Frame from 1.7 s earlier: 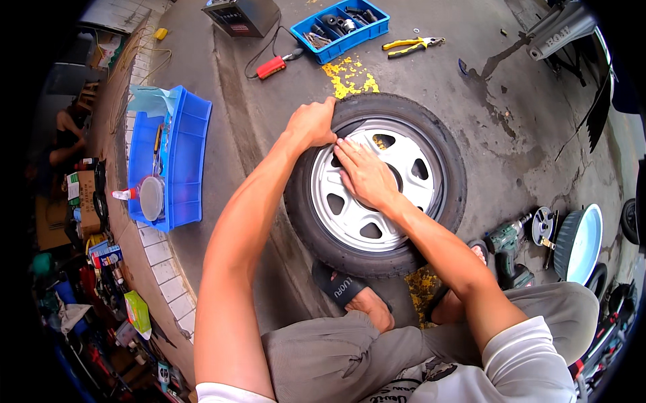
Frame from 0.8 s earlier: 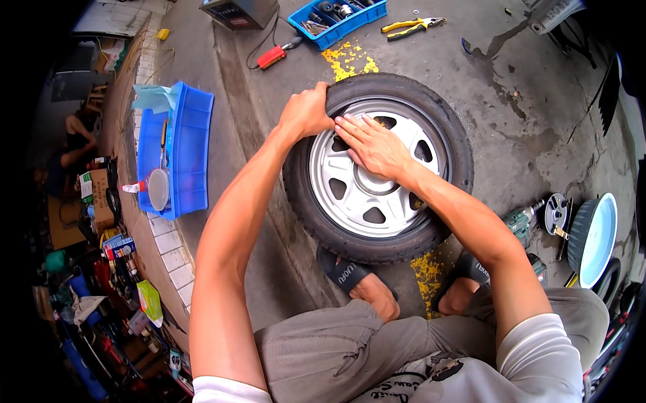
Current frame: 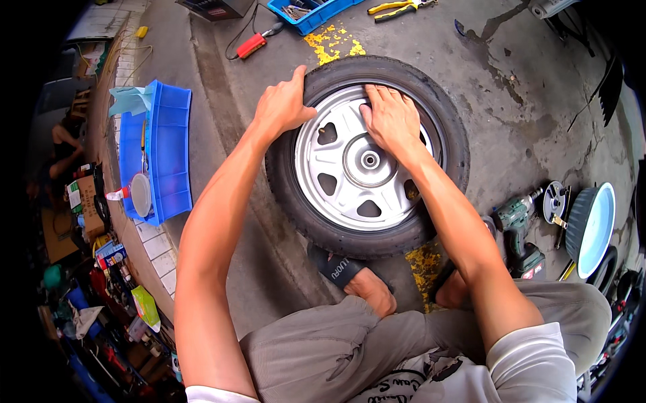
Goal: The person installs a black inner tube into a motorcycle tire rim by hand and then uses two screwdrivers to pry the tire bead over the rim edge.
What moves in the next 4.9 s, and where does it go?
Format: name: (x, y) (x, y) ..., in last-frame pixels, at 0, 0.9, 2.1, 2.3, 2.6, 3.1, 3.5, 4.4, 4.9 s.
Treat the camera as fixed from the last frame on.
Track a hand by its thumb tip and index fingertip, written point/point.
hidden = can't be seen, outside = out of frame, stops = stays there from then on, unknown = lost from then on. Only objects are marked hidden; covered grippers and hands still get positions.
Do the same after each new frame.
black tire on silver wheel rim: (368, 158) (373, 157) (356, 152) stops
left hand: (307, 108)/(297, 69) (351, 85)/(352, 50) (296, 97)/(290, 72) (295, 99)/(288, 79) (290, 105)/(281, 86) (293, 108)/(281, 80) (294, 115)/(277, 91) (315, 96)/(315, 55) (315, 89)/(312, 58)
right hand: (360, 101)/(366, 79) (321, 119)/(320, 106) (324, 104)/(332, 81) (320, 91)/(333, 87) (324, 103)/(332, 92) (300, 134)/(296, 113) (309, 126)/(307, 100) (337, 124)/(352, 92) unknown

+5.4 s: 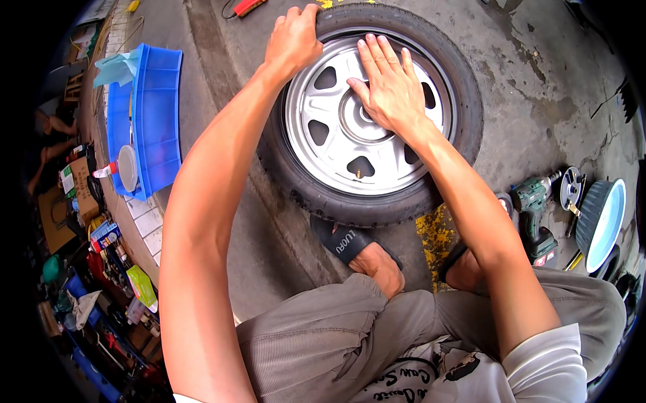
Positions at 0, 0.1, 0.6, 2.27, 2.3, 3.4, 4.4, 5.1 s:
black tire on silver wheel rim: (368, 114) (369, 113) (368, 109) (372, 113) (372, 112) (357, 115) (381, 123) (381, 120)
left hand: (310, 38)/(314, 11) (306, 40)/(310, 13) (291, 44)/(290, 19) (304, 59)/(292, 22) (299, 62)/(286, 27) (294, 57)/(286, 23) (326, 70)/(301, 28) (309, 73)/(291, 37)
right hand: (350, 75)/(363, 39) (349, 72)/(359, 37) (333, 52)/(345, 26) (377, 43)/(388, 36) (374, 42)/(382, 36) (296, 85)/(287, 72) (344, 173)/(339, 172) (312, 104)/(305, 85)

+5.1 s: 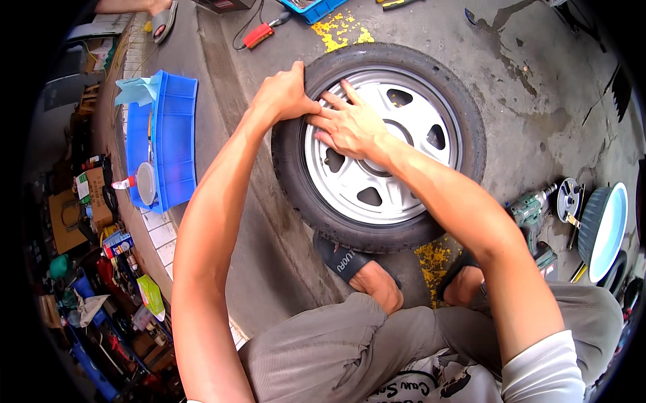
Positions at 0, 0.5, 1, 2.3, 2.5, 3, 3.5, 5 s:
left hand: (312, 104)/(296, 69) (322, 104)/(304, 75) (324, 103)/(308, 77) (325, 101)/(309, 75) (326, 102)/(310, 75) (324, 103)/(310, 75) (326, 103)/(309, 77) (328, 103)/(307, 68)
right hand: (316, 132)/(310, 114) (363, 90)/(360, 73) stops

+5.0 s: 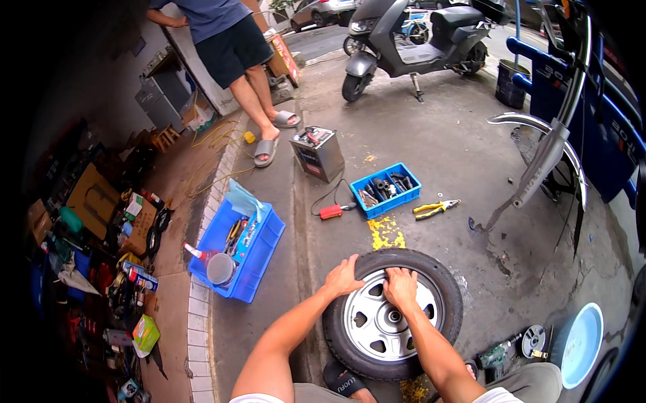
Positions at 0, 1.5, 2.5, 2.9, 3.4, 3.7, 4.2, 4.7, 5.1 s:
black tire on silver wheel rim: (393, 315) (390, 309) (388, 304) (387, 306) (393, 308) (394, 313) (406, 296) (420, 294) (409, 296)
left hand: (363, 281)/(355, 252) (353, 282)/(352, 247) (352, 254)/(350, 245) (358, 263)/(349, 247) (359, 261)/(353, 244) (357, 264)/(351, 248) (327, 269)/(318, 254) (371, 271)/(366, 244) (364, 282)/(358, 246)
right hand: (386, 280)/(389, 267) (384, 279)/(384, 265) (390, 267)/(395, 263) (387, 271)/(393, 264) (390, 271)/(395, 263) (390, 272)/(395, 266) (411, 245)/(418, 252) (394, 210)/(404, 210) (472, 312)/(478, 310)

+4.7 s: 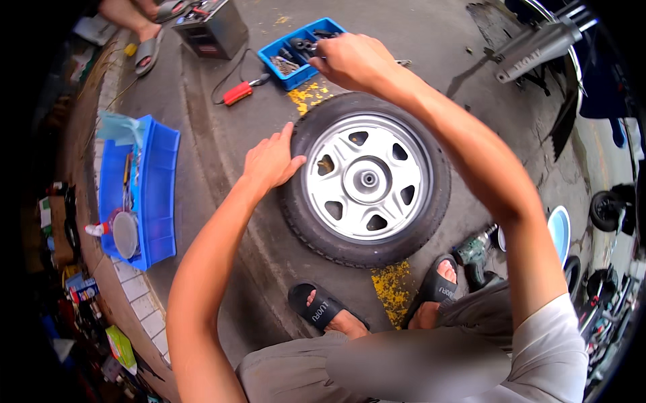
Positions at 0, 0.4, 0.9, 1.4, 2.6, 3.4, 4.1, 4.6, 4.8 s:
black tire on silver wheel rim: (367, 179) (352, 181) (330, 179) (317, 177) (347, 189) (357, 198) (354, 199) stops
long yellow-handled screwdriver: (515, 297) (515, 297) (515, 297) (509, 290) (419, 201) (345, 212) (346, 209) (336, 207) (267, 207)
left hand: (296, 160)/(282, 125) (291, 176)/(271, 131) (274, 176)/(261, 130) (263, 173)/(253, 129) (288, 183)/(257, 154) (299, 213)/(261, 186) (299, 214)/(259, 184) (299, 214)/(260, 185) (291, 204)/(256, 176)
right hand: (316, 71)/(332, 69) (445, 203)/(451, 201) (501, 273)/(501, 271) (505, 299)/(511, 301) (442, 233)/(441, 229) (372, 226)/(374, 215) (378, 218)/(375, 215) (367, 203)/(356, 185) (267, 215)/(245, 206)

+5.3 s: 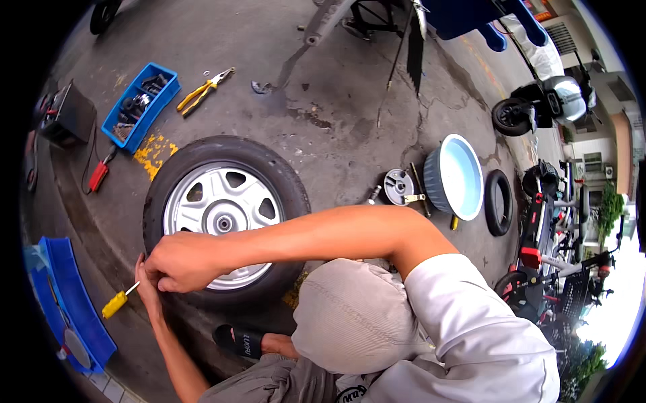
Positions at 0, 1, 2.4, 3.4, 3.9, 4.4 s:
black tire on silver wheel rim: (225, 222) (190, 271) hidden (216, 234) (211, 238) (211, 238)
long yellow-handled screwdriver: (129, 291) (129, 350) hidden (131, 280) (129, 287) (129, 286)
long yellow-handled screwdriver: (454, 222) hidden (188, 227) (188, 239) (182, 245) (179, 244)
right hand: (178, 290)/(173, 285) (448, 212)/(448, 206) (236, 224)/(245, 225) (232, 217)/(239, 242) (229, 224)/(239, 246) (227, 217)/(235, 240)

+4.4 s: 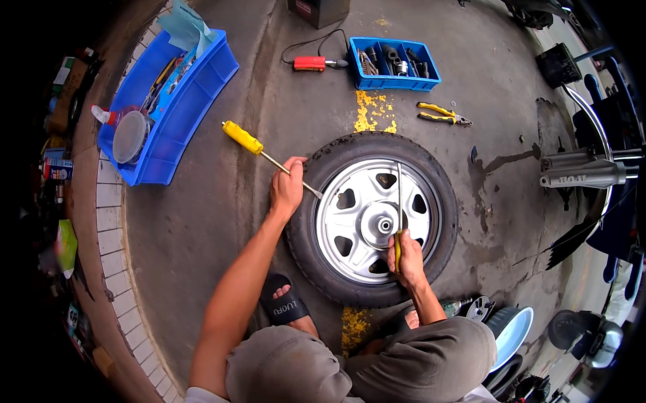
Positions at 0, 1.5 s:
long yellow-handled screwdriver: (400, 218) (417, 230)
right hand: (408, 226)/(391, 243) (439, 275)/(423, 261)

